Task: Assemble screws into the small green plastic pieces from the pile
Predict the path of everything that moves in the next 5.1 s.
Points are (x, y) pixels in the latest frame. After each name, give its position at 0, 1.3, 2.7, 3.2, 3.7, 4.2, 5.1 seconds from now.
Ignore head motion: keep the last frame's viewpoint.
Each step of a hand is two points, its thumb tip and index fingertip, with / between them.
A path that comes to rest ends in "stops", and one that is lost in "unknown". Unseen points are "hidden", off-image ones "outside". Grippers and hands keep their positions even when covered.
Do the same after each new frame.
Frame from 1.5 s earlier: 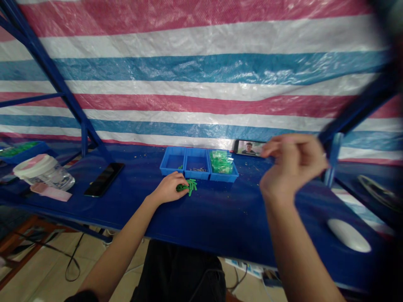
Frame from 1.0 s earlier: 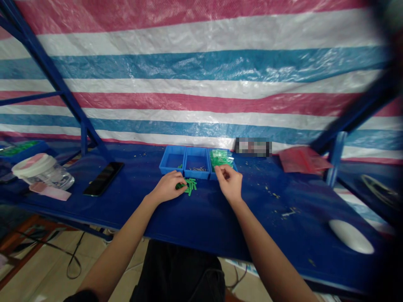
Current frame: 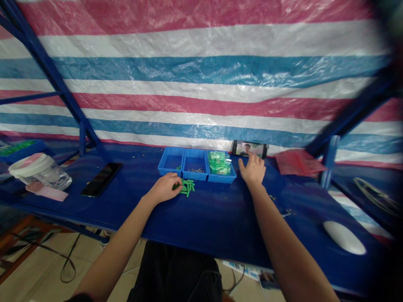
left hand: (182, 186)/(180, 187) (181, 185)/(178, 187) (174, 168)/(175, 169) (172, 169)/(172, 163) (177, 180)/(175, 182) (176, 181)/(175, 182) (171, 170)/(170, 170)
right hand: (241, 159)/(249, 152) (236, 156)/(247, 146) (243, 162)/(243, 161) stops

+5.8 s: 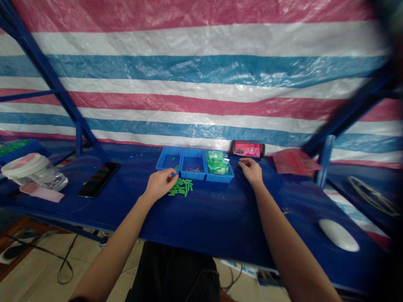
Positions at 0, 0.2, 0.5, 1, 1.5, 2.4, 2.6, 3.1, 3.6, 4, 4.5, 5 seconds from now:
left hand: (177, 176)/(176, 175) (181, 183)/(179, 182) (180, 185)/(178, 184) (179, 182)/(178, 180) (176, 179)/(175, 179) (172, 178)/(171, 177) (171, 178)/(171, 178) (176, 175)/(174, 176) (168, 168)/(166, 169) (168, 168)/(166, 166) (178, 178)/(175, 177) (176, 181)/(174, 181)

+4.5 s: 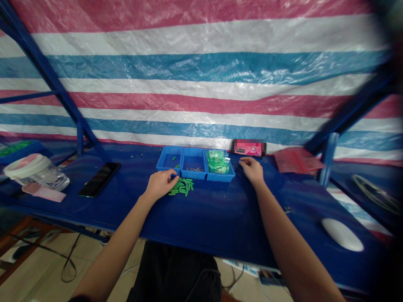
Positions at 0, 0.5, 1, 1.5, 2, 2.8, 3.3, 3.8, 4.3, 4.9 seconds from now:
left hand: (178, 178)/(175, 177) (177, 180)/(175, 180) (175, 180)/(174, 180) (176, 180)/(174, 181) (173, 169)/(174, 169) (170, 168)/(171, 165) (176, 180)/(174, 180) (176, 181)/(175, 182) (178, 178)/(177, 179) (174, 169)/(173, 163)

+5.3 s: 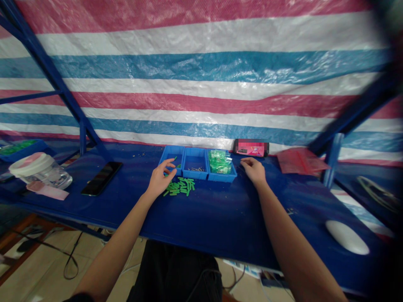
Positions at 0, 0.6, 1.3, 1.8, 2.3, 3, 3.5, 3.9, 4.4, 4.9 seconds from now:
small green plastic piece: hidden hidden hidden (182, 172) (173, 165) hidden hidden hidden hidden hidden
left hand: (176, 170)/(174, 160) (186, 185)/(191, 181) (184, 185)/(189, 183) (180, 173)/(180, 171) (171, 166)/(171, 164) (180, 178)/(182, 176) (181, 179)/(181, 177) (181, 180)/(181, 181) (181, 178)/(181, 179) (171, 166)/(172, 165)

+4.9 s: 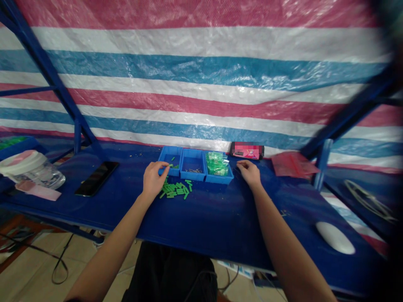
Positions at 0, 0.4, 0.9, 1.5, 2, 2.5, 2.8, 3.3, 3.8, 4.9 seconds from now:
pile of small green plastic pieces: (176, 190) (176, 190) (176, 190) (176, 190) (176, 190) (176, 190) (176, 190) (167, 186) (163, 186) (167, 190)
left hand: (169, 167)/(169, 166) (169, 168)/(170, 165) (182, 186)/(184, 183) (181, 185)/(184, 184) (173, 169)/(172, 166) (167, 167)/(166, 166) (175, 173)/(176, 170) (188, 192)/(190, 189) (184, 189)/(187, 190) (164, 166)/(166, 162)
right hand: (238, 164)/(237, 163) (238, 164)/(237, 163) (238, 164)/(237, 163) (237, 164)/(237, 163) (238, 164)/(237, 163) (238, 164)/(237, 163) (238, 164)/(237, 163) (241, 164)/(240, 163) (248, 166)/(248, 164) (249, 161)/(250, 159)

